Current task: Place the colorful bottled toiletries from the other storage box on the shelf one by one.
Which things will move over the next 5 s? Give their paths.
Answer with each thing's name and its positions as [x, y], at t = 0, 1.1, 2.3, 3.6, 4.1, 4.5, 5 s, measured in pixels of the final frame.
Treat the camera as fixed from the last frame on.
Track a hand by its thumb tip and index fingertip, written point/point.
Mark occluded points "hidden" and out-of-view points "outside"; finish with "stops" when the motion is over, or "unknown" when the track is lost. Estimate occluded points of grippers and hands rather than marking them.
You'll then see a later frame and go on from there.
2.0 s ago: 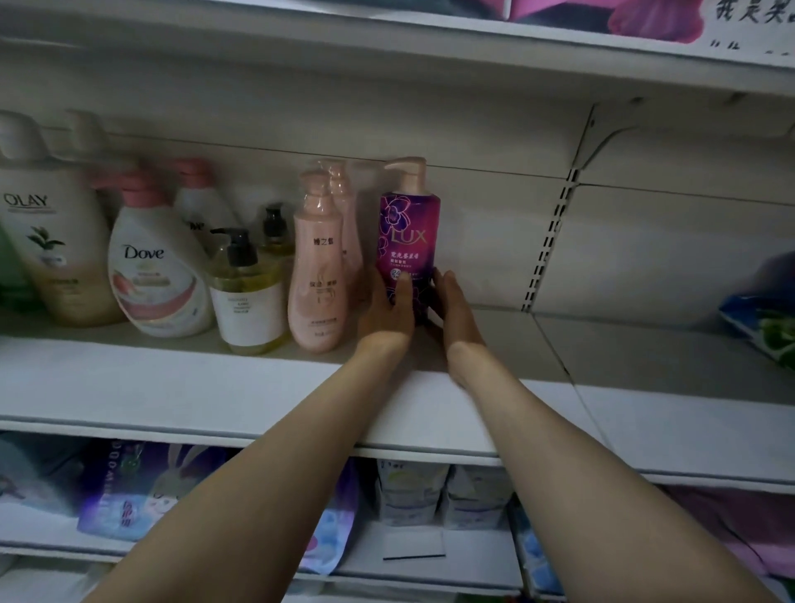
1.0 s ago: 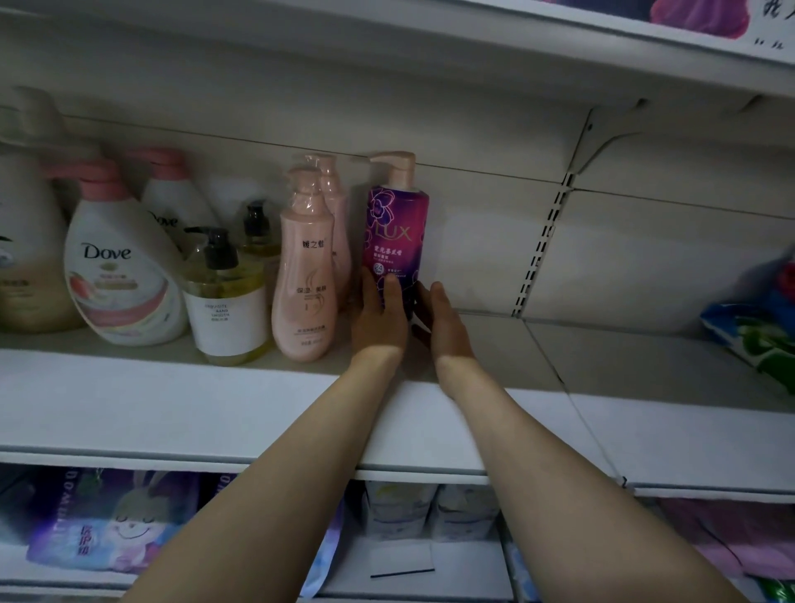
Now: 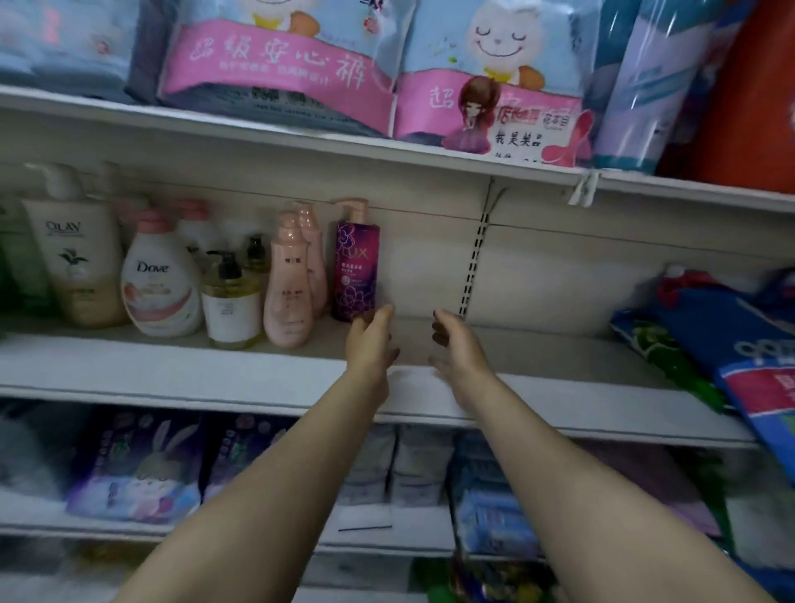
white bottle with gold pump: hidden outside outside outside outside [636, 595] [589, 478]
left hand: [391, 306]/[385, 311] outside outside outside [587, 529]/[586, 536] [626, 576]/[553, 503] [555, 477]/[517, 433]
right hand: [432, 311]/[425, 314] [555, 588]/[552, 596] outside outside outside [629, 540]/[568, 540] [567, 439]/[512, 449]

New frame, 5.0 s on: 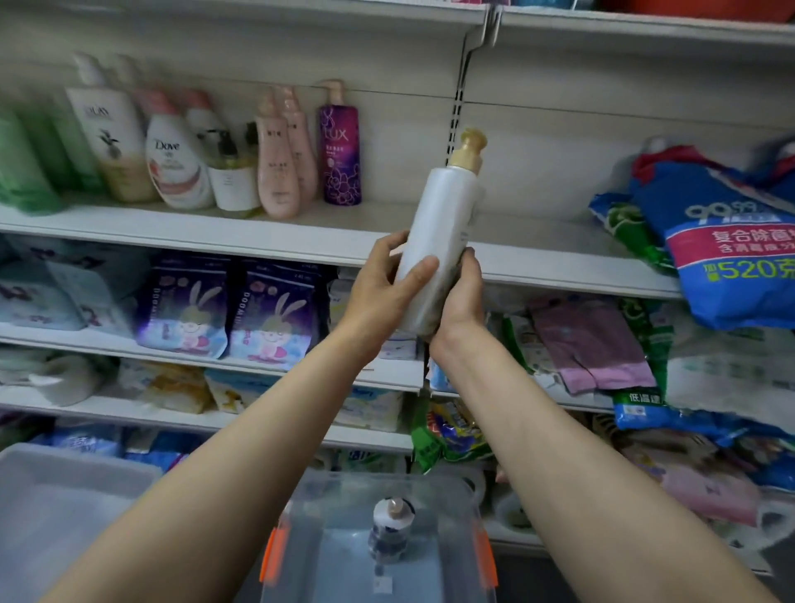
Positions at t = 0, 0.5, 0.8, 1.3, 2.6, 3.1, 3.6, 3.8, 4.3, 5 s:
white bottle with gold pump: [437, 241] [400, 196] [391, 187] [375, 167] [380, 150] [381, 154] stops
left hand: [432, 259]/[417, 238] [400, 221]/[396, 192] [387, 213]/[383, 181] [368, 197]/[361, 177] [378, 173]/[367, 166] [376, 175]/[371, 181] [384, 216]/[383, 227] [394, 250]/[393, 260] [396, 347]/[393, 352] [399, 513]/[378, 490]
right hand: [462, 249]/[420, 257] [422, 211]/[401, 212] [413, 198]/[397, 196] [394, 176]/[380, 178] [390, 170]/[393, 183] [398, 173]/[397, 180] [430, 208]/[429, 212] [449, 236]/[446, 237] [460, 352]/[455, 357] [461, 513]/[461, 524]

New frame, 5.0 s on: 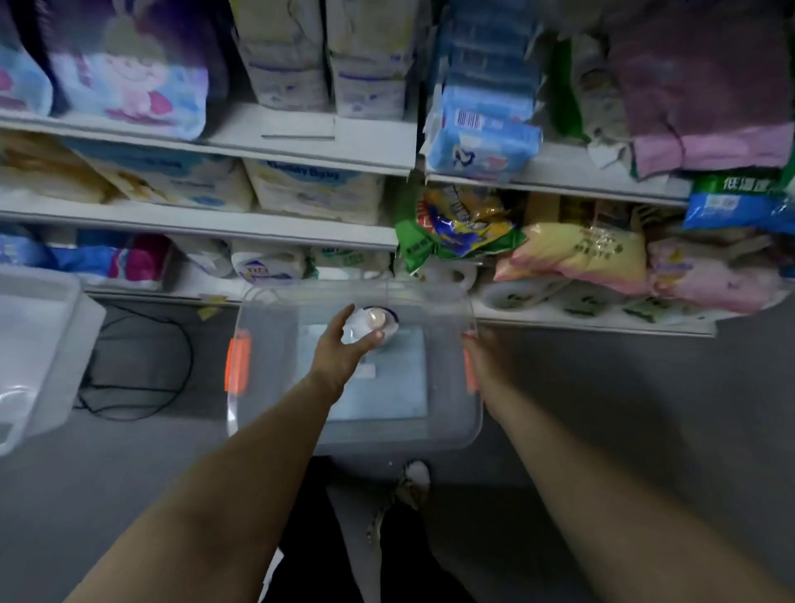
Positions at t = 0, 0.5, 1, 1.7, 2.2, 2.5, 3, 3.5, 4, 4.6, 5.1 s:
white and purple LUX bottle: [370, 328] [374, 325] [381, 344] [479, 264] outside outside hidden hidden outside outside outside
left hand: [380, 333]/[354, 305] [388, 329]/[373, 307] [369, 311]/[361, 309] [497, 40]/[513, 127] [597, 86]/outside outside unknown
right hand: [457, 333]/[454, 340] [456, 346]/[459, 342] [456, 343]/[460, 340] [507, 239]/[436, 283] [685, 52]/[585, 67] outside unknown

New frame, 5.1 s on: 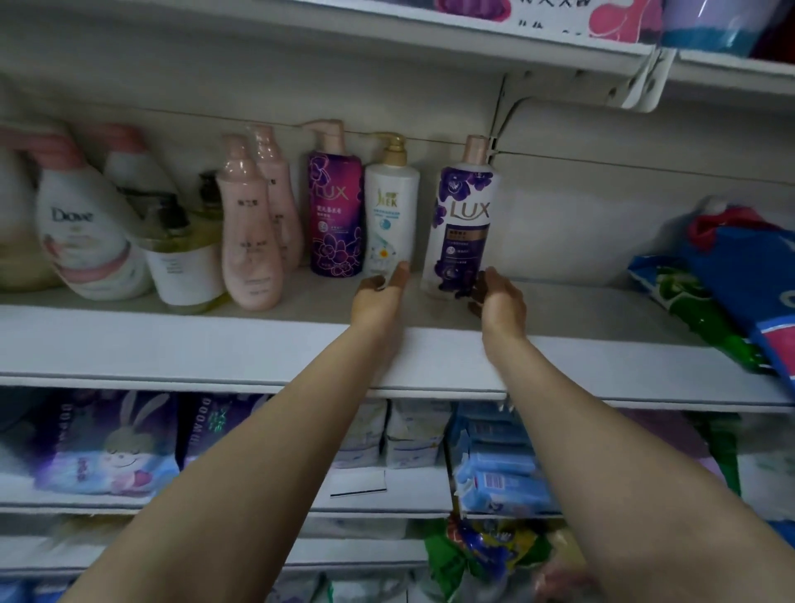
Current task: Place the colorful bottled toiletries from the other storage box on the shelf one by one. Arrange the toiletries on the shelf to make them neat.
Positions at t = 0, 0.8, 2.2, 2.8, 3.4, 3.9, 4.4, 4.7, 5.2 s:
left hand: [407, 266]/[393, 282] [208, 358]/[210, 383] outside outside outside outside outside outside outside
right hand: [486, 273]/[470, 278] [309, 364]/[314, 365] outside outside outside outside outside outside outside

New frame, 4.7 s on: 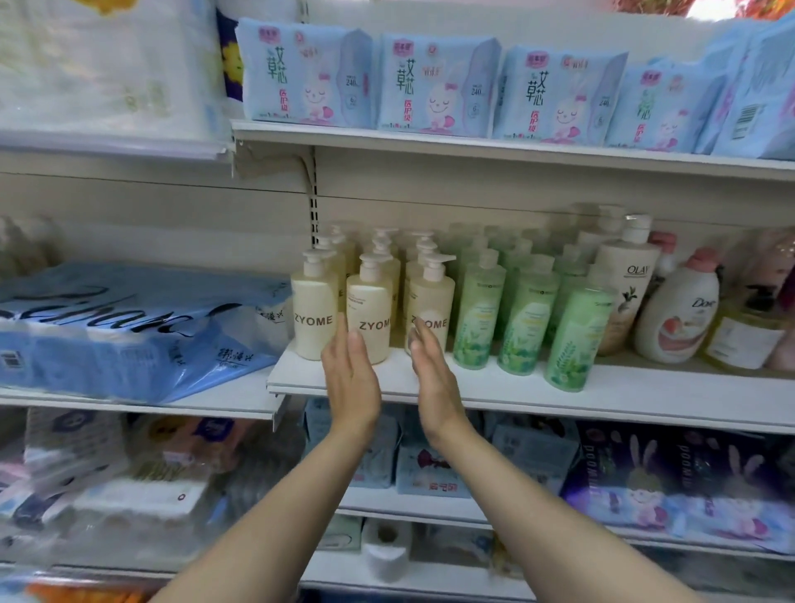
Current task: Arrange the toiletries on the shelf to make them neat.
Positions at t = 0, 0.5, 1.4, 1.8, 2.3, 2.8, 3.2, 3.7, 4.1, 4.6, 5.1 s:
cream ZYOME pump bottle: [314, 312] [314, 312] [314, 312] [314, 312] [314, 312] [314, 312] [317, 309] [323, 304] [329, 305] stops
left hand: [349, 330]/[341, 311] [339, 305]/[362, 302] [350, 316]/[372, 306] [353, 309]/[375, 307] [349, 308]/[373, 303] [262, 326]/[280, 305] [275, 308]/[303, 303] [274, 299]/[306, 299] [291, 261]/[304, 270] [283, 255]/[315, 276] [291, 271]/[320, 282]
right hand: [411, 340]/[417, 319] [383, 325]/[385, 311] [378, 332]/[394, 307] [375, 327]/[391, 303] [382, 321]/[397, 303] [338, 323]/[352, 306] [325, 317]/[345, 302] [330, 310]/[350, 297] [332, 275]/[357, 270] [357, 215]/[363, 211] [354, 218]/[359, 212]

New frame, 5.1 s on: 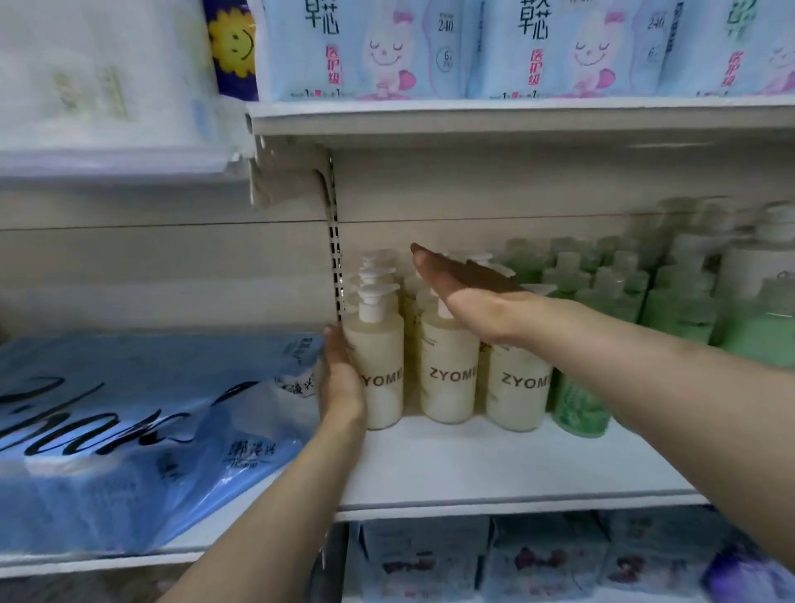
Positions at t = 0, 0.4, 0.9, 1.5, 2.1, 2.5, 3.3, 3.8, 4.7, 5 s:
cream ZYOME pump bottle: [375, 366] [379, 370] [385, 370] [381, 369] [381, 369] [381, 369] [386, 370] [386, 369] [396, 374] [396, 374]
left hand: [323, 326]/[357, 332] [328, 323]/[352, 328] [329, 324]/[348, 323] [334, 278]/[393, 292] [337, 282]/[383, 301] [330, 295]/[375, 298] [332, 303]/[362, 315] [348, 288]/[387, 298] [437, 379]/[430, 360] [440, 372]/[441, 356]
right hand: [423, 247]/[414, 236] [409, 262]/[407, 243] [399, 241]/[404, 240] [397, 240]/[406, 260] [398, 241]/[405, 259] [403, 237]/[405, 245] [412, 235]/[411, 242] [439, 217]/[432, 235] [517, 358]/[481, 339] [499, 379]/[486, 355]

